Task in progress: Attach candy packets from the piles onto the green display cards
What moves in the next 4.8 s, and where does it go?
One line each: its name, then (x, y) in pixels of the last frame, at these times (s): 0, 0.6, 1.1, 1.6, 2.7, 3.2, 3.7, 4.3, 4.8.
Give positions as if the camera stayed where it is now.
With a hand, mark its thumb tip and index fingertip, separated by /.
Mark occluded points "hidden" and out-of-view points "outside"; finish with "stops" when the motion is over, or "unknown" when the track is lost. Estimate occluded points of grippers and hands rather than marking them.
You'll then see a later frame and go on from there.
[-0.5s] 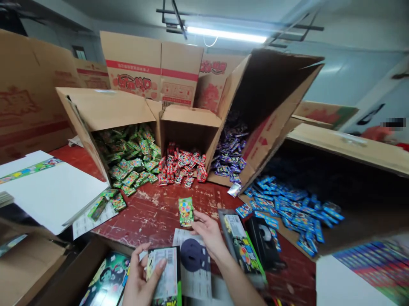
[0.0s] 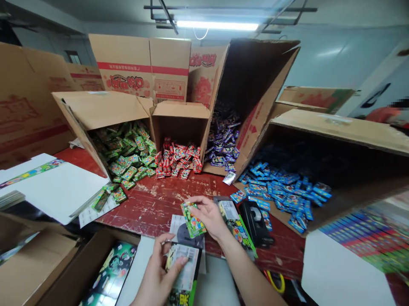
green candy packet: (193, 219) (172, 237) (172, 240) (171, 239) hidden hidden hidden hidden hidden
green and black display card package: (182, 276) (165, 291) (166, 294) (167, 287) (178, 263) (178, 244) (180, 255) (179, 275) (176, 283)
left hand: (183, 252)/(171, 235) (169, 244)/(162, 230) (169, 244)/(163, 237) (169, 245)/(163, 235) (171, 246)/(170, 242) (181, 234)/(182, 235) (178, 240)/(177, 240) (180, 242)/(180, 242) (158, 198)/(159, 191)
right hand: (191, 209)/(190, 201) (177, 246)/(174, 232) (177, 243)/(181, 239) (178, 244)/(187, 238) (183, 244)/(185, 239) unknown

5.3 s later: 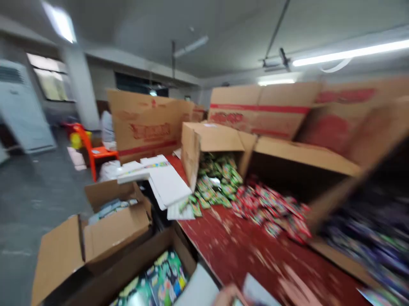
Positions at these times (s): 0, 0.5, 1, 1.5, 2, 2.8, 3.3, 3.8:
left hand: (236, 283)/(238, 271) outside outside (205, 272)/(196, 225) outside/(202, 274) outside outside outside
right hand: (266, 262)/(268, 237) outside/(249, 298) outside outside outside outside outside outside

